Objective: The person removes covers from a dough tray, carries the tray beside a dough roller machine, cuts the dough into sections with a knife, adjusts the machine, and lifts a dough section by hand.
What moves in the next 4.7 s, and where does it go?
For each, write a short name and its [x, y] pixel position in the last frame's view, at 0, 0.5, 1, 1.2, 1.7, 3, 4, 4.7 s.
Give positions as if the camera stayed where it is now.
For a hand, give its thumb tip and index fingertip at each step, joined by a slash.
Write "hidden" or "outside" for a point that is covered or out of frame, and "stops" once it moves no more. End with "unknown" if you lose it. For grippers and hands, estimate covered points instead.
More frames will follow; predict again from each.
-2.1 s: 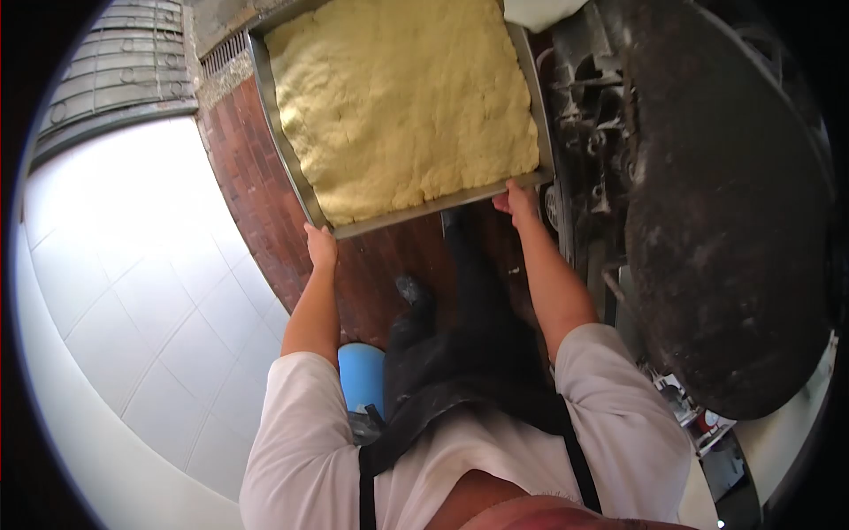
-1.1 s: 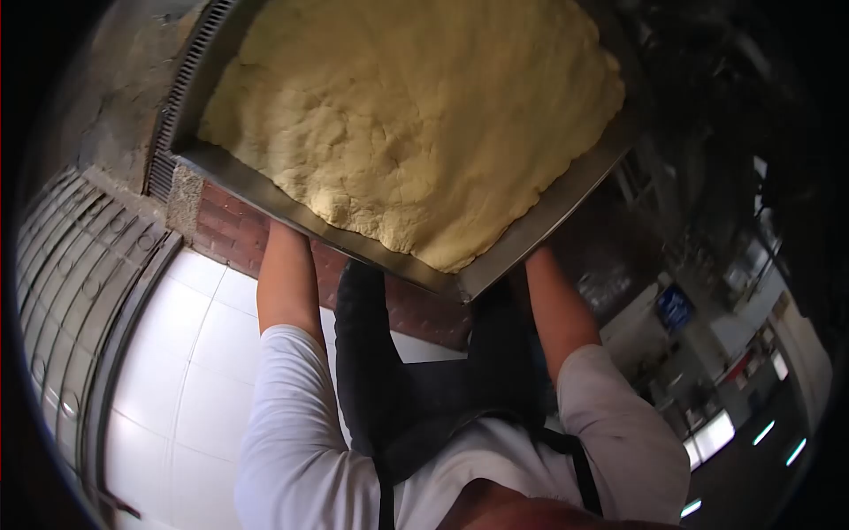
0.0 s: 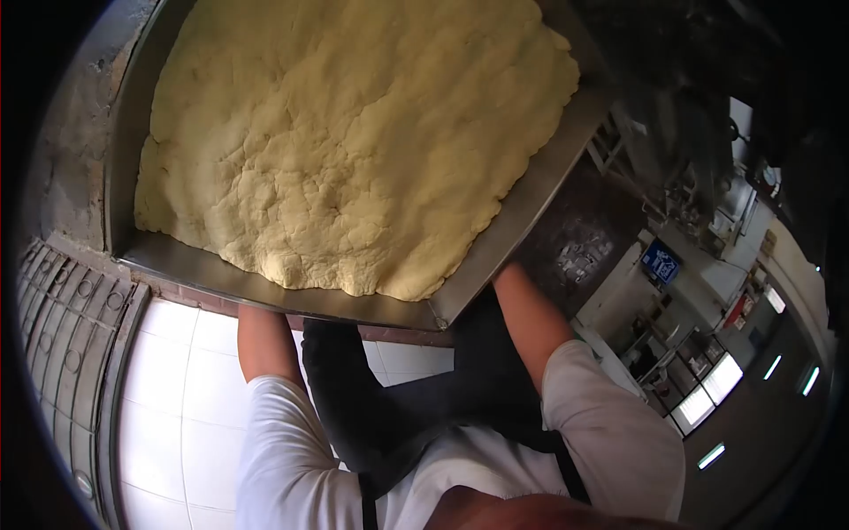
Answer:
square metal tray of yellow dough: [352, 132] [358, 106] [362, 90] [366, 98] [368, 95] [340, 90] [457, 82] [443, 75]
left hand: [219, 237]/[231, 217] [192, 245]/[197, 235] [191, 240]/[163, 227] [196, 240]/[179, 233] [212, 242]/[169, 249] [439, 293]/[423, 295] [573, 176]/[558, 177] [570, 147]/[554, 141]
right hand: [499, 206]/[483, 201] [551, 154]/[563, 149] [562, 146]/[572, 145] [559, 151]/[568, 151] [552, 159]/[560, 159] [645, 254]/[640, 248] [689, 223]/[683, 216] [721, 182]/[715, 181]

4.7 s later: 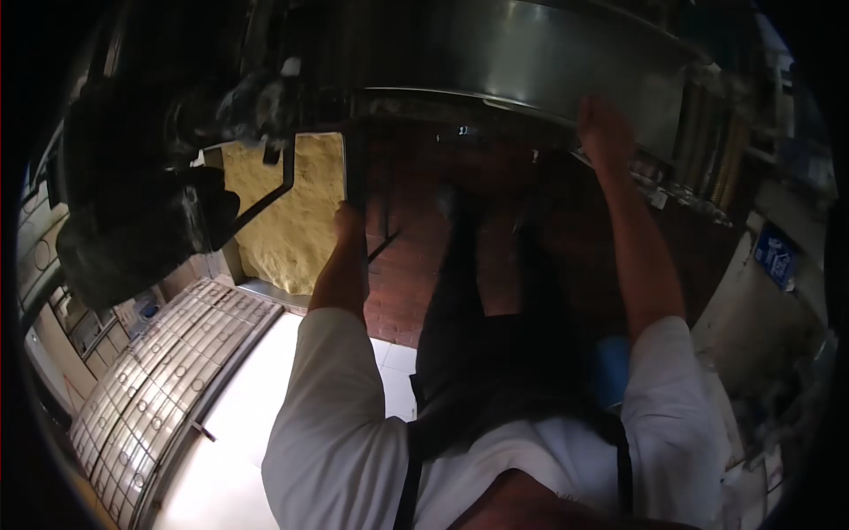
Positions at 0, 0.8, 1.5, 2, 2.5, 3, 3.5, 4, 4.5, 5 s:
square metal tray of yellow dough: [285, 212] [311, 210] stops
knife with yellow-orange handle: hidden hidden hidden hidden hidden hidden [475, 126] [397, 244] [281, 294] [227, 277]
left hand: [357, 206]/[347, 209] [365, 235]/[361, 232] [364, 246]/[355, 235] [365, 246]/[355, 234] [365, 244]/[356, 235] [365, 248]/[357, 236] [363, 246]/[356, 238] [361, 251]/[345, 248] [374, 337]/[353, 326] [293, 308]/[283, 303]
right hand: [584, 103]/[591, 107] [584, 112]/[590, 104] [438, 52]/[442, 42] [452, 41]/[460, 31] [448, 47]/[451, 39] [457, 77]/[459, 70] [493, 151]/[491, 142] [410, 284]/[409, 277] [301, 317]/[300, 301] [230, 282]/[236, 276]

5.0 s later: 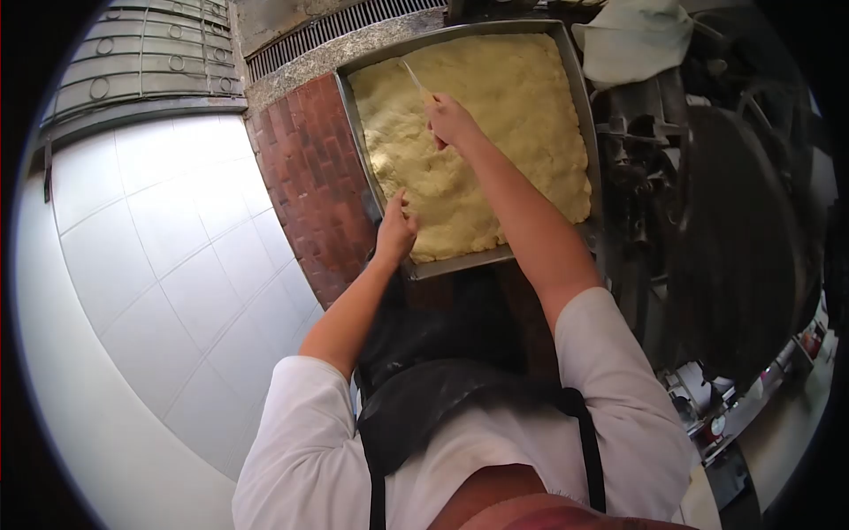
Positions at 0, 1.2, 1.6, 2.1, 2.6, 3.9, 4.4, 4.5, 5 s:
knife with yellow-orange handle: [423, 91] [407, 85] [414, 101] [428, 141] [454, 225] [475, 60] [470, 48] [470, 50] [480, 102]
left hand: [415, 216]/[401, 190] [431, 71]/[421, 77] [442, 93]/[434, 96] [456, 141]/[445, 145] [480, 228]/[472, 231] [517, 64]/[499, 70] [510, 49]/[491, 56] [508, 51]/[491, 57] [512, 105]/[500, 106]
right hand: [428, 106]/[427, 107] [403, 88]/[401, 98] [410, 108]/[413, 115] [424, 152]/[428, 157] [450, 237]/[455, 247] [479, 76]/[475, 83] [472, 60]/[470, 70] [469, 61]/[471, 71] [479, 116]/[481, 118]

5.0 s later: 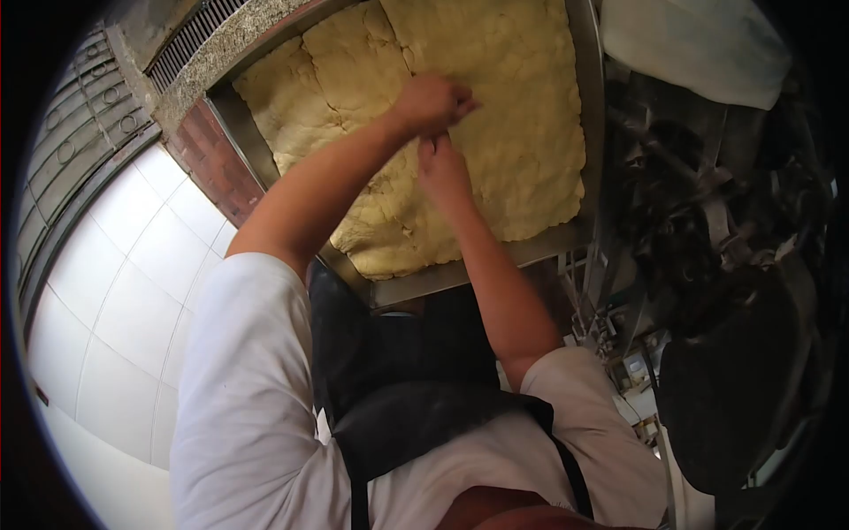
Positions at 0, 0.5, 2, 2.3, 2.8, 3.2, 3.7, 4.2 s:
knife with yellow-orange handle: [424, 109] [472, 240] [516, 26] [514, 6] [506, 20] [529, 101] [539, 209] [542, 252]
left hand: [476, 105]/[458, 106] [508, 242]/[499, 242] [583, 35]/[555, 31] [583, 16]/[554, 14] [572, 20]/[538, 24] [576, 105]/[552, 101] [574, 208]/[558, 207] [575, 249]/[561, 249]
right hand: [425, 140]/[430, 132] [473, 266]/[475, 264] [525, 52]/[518, 57] [534, 24]/[523, 31] [516, 39]/[513, 40] [532, 123]/[528, 120] [540, 223]/[538, 217] [542, 265]/[544, 259]

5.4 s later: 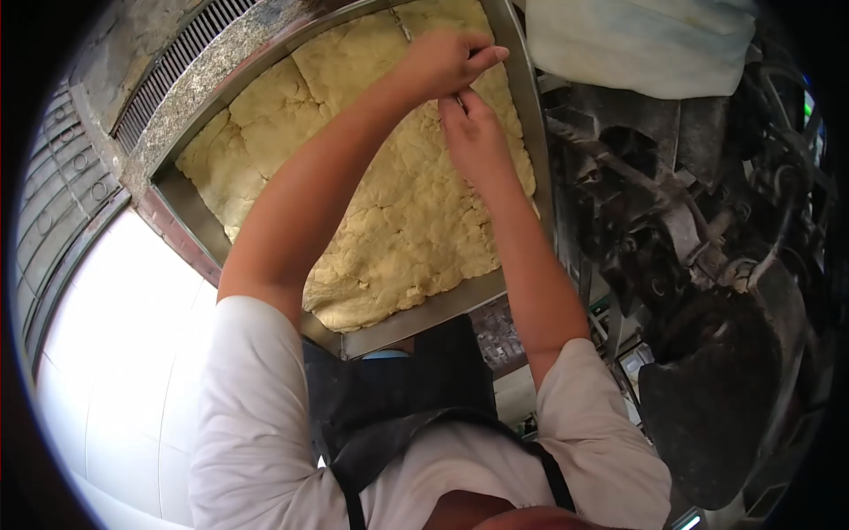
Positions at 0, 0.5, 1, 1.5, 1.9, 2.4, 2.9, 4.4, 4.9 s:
knife with yellow-orange handle: [427, 61] [417, 54] [491, 254] [514, 303] [311, 115] [304, 107] [414, 267] [307, 106] [406, 252]
left hand: [506, 58]/[476, 65] [490, 40]/[455, 54] [526, 253]/[513, 255] [558, 305]/[541, 303] [388, 94]/[358, 109] [374, 70]/[356, 87] [454, 255]/[443, 255] [372, 84]/[347, 100] [443, 241]/[433, 241]
right hand: [446, 99]/[443, 96] [429, 81]/[434, 86] [493, 277]/[496, 273] [521, 331]/[523, 315] [328, 158]/[334, 148] [309, 133]/[320, 134] [416, 292]/[421, 283] [313, 140]/[323, 136] [405, 279]/[412, 269]

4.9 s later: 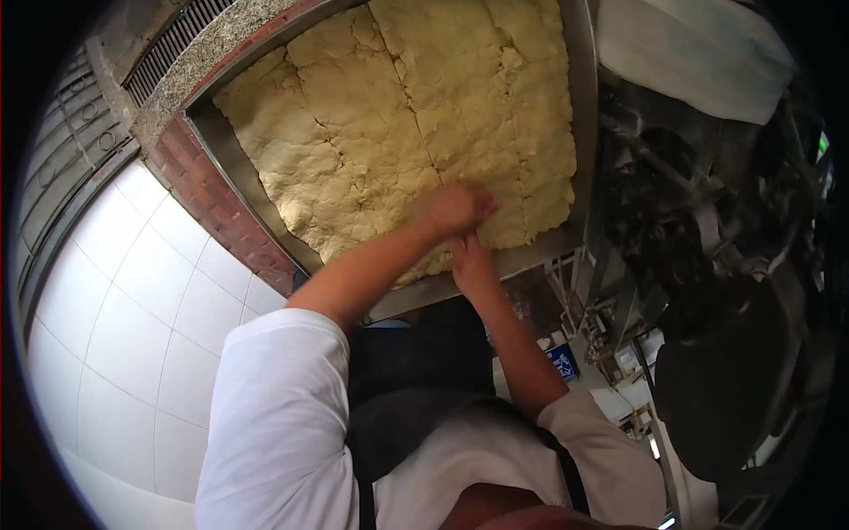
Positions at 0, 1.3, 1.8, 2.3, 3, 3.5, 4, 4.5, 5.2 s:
knife with yellow-orange handle: [455, 215] [295, 98] [406, 274] [429, 312] [387, 69] [390, 58] [473, 258] [505, 270] [414, 81]
left hand: [492, 208]/[480, 207] [354, 74]/[343, 82] [441, 266]/[430, 266] [473, 307]/[464, 308] [462, 56]/[432, 63] [457, 42]/[431, 52] [504, 253]/[495, 250] [497, 222]/[499, 203] [343, 84]/[322, 55]
right hand: [454, 241]/[459, 232] [296, 132]/[305, 129] [400, 299]/[408, 290] [433, 327]/[444, 320] [397, 100]/[398, 98] [392, 82]/[398, 83] [469, 282]/[471, 276] [519, 296]/[519, 281] [437, 114]/[444, 97]

